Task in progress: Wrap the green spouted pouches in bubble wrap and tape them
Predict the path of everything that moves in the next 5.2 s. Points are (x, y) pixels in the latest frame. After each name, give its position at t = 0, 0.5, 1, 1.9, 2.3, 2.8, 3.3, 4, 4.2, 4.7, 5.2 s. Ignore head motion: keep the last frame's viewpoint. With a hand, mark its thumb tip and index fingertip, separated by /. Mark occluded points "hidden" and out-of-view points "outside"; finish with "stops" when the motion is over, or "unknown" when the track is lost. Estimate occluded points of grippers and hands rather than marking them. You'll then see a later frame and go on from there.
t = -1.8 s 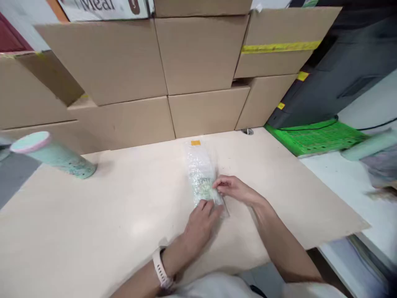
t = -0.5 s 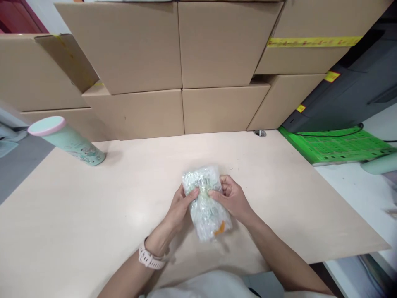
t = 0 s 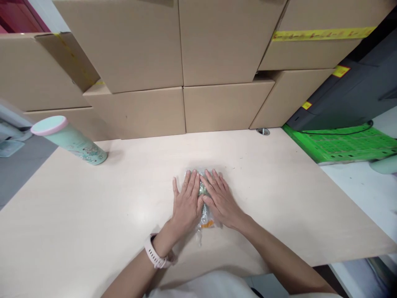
green spouted pouch: (203, 197) (203, 193) (201, 194) (193, 193) (193, 193) (170, 191) (174, 193) (171, 194) (172, 194) (164, 197) (192, 201)
bubble wrap sheet with orange tape: (204, 199) (204, 197) (203, 198) (223, 177) (228, 184) (222, 181) (226, 181) (225, 180) (226, 181) (227, 196) (240, 193)
left hand: (202, 195)/(203, 175) (201, 194)/(201, 175) (194, 196)/(188, 181) (191, 198)/(194, 187) (182, 185)/(183, 178) (160, 187)/(158, 177) (159, 195)/(159, 182) (162, 193)/(161, 194) (163, 195)/(157, 187) (157, 192)/(151, 194) (206, 208)/(210, 203)
right hand: (203, 196)/(199, 176) (201, 194)/(198, 177) (210, 190)/(211, 172) (239, 185)/(236, 180) (203, 194)/(196, 186) (184, 222)/(177, 197) (190, 217)/(182, 198) (193, 214)/(179, 203) (193, 215)/(179, 204) (184, 223)/(175, 202) (209, 191)/(207, 190)

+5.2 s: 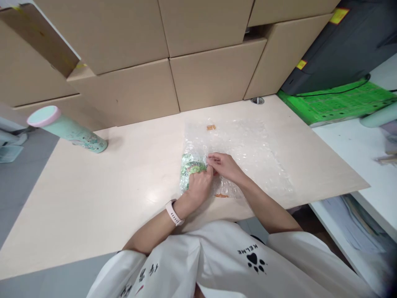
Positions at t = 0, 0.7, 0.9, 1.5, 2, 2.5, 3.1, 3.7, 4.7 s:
green spouted pouch: (193, 171) (193, 171) (208, 168) (216, 167) (208, 167) (222, 163) (213, 166) (210, 170) (199, 166)
bubble wrap sheet with orange tape: (234, 159) (234, 158) (235, 156) (232, 156) (218, 153) (221, 152) (212, 153) (205, 155) (201, 169)
left hand: (206, 176)/(210, 172) (193, 173)/(186, 160) (218, 181)/(207, 157) (220, 179)/(222, 168) (208, 173)/(201, 155) (235, 190)/(236, 170) (221, 190)/(230, 176) (213, 179)/(215, 169) (195, 156)/(183, 139)
right hand: (207, 160)/(205, 161) (204, 166)/(201, 166) (210, 168)/(207, 170) (228, 160)/(228, 161) (213, 162)/(210, 163) (242, 148)/(245, 150) (226, 162)/(223, 167) (210, 165)/(210, 158) (205, 162)/(201, 146)

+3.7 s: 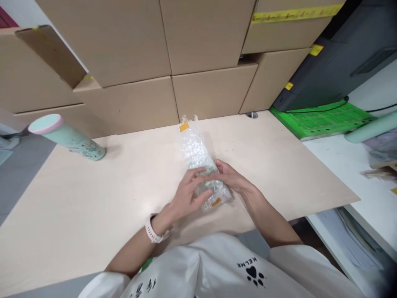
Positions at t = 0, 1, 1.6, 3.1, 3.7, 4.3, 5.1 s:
green spouted pouch: (208, 180) (197, 176) (197, 175) (193, 171) (188, 164) (194, 171) (195, 170)
bubble wrap sheet with orange tape: (203, 166) (199, 179) (198, 179) (207, 150) (221, 155) (216, 159) (217, 159)
left hand: (211, 190)/(213, 180) (193, 166)/(182, 149) (202, 176)/(196, 159) (208, 196)/(208, 182) (187, 181)/(186, 170) (152, 178)/(148, 168) (182, 186)/(185, 179)
right hand: (208, 176)/(208, 168) (203, 173)/(199, 157) (201, 174)/(194, 162) (237, 151)/(239, 143) (262, 150)/(271, 135) (212, 172)/(219, 182) (197, 171)/(202, 157)

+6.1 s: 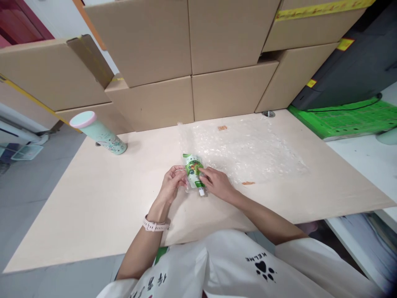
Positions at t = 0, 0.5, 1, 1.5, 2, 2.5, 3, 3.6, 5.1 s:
green spouted pouch: (194, 172) (208, 166) (207, 167) (214, 166) (223, 163) (214, 161) (215, 168) (215, 168) (210, 171)
bubble wrap sheet with orange tape: (239, 152) (237, 150) (237, 150) (241, 151) (238, 151) (229, 152) (220, 158) (215, 158) (211, 175)
left hand: (187, 171)/(185, 169) (220, 188)/(226, 175) (212, 180)/(216, 172) (221, 182)/(219, 163) (236, 187)/(242, 177) (219, 174)/(208, 157) (229, 184)/(234, 176) (227, 185)/(229, 186) (207, 161)/(206, 157)
right hand: (201, 177)/(196, 171) (227, 168)/(224, 174) (219, 169)/(213, 168) (217, 167)/(213, 169) (239, 159)/(236, 162) (221, 167)/(219, 166) (240, 158)/(242, 163) (226, 166)/(225, 170) (218, 165)/(223, 153)

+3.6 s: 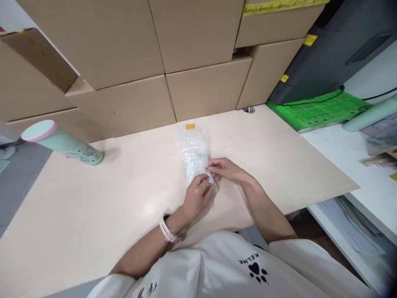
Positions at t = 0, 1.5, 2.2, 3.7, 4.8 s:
green spouted pouch: (198, 171) (191, 176) (192, 173) (190, 176) (186, 180)
bubble wrap sheet with orange tape: (197, 161) (192, 180) (193, 177) (191, 180) (195, 162)
left hand: (210, 187)/(212, 189) (185, 167)/(187, 161) (198, 177)/(194, 159) (181, 176)/(179, 165) (177, 180)/(173, 169)
right hand: (208, 168)/(208, 172) (198, 169)/(204, 155) (200, 167)/(199, 151) (205, 163)/(202, 166) (238, 149)/(237, 145)

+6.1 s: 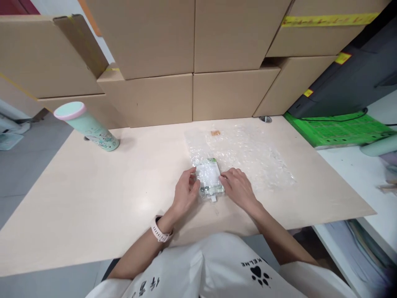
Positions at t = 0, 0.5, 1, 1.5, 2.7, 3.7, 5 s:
green spouted pouch: (208, 176) (181, 182) (181, 182) (193, 178) (210, 173) (206, 171) (212, 166)
bubble wrap sheet with orange tape: (236, 159) (230, 161) (241, 162) (242, 162) (243, 158) (228, 158) (218, 156)
left hand: (199, 180)/(197, 170) (166, 164)/(163, 158) (177, 171)/(176, 164) (178, 176)/(178, 167) (205, 184)/(203, 172) (211, 191)/(214, 183) (217, 183)/(226, 174)
right hand: (224, 176)/(224, 179) (203, 187)/(198, 178) (210, 188)/(207, 177) (195, 198)/(190, 177) (216, 175)/(213, 171) (216, 178)/(212, 180) (239, 167)/(242, 173)

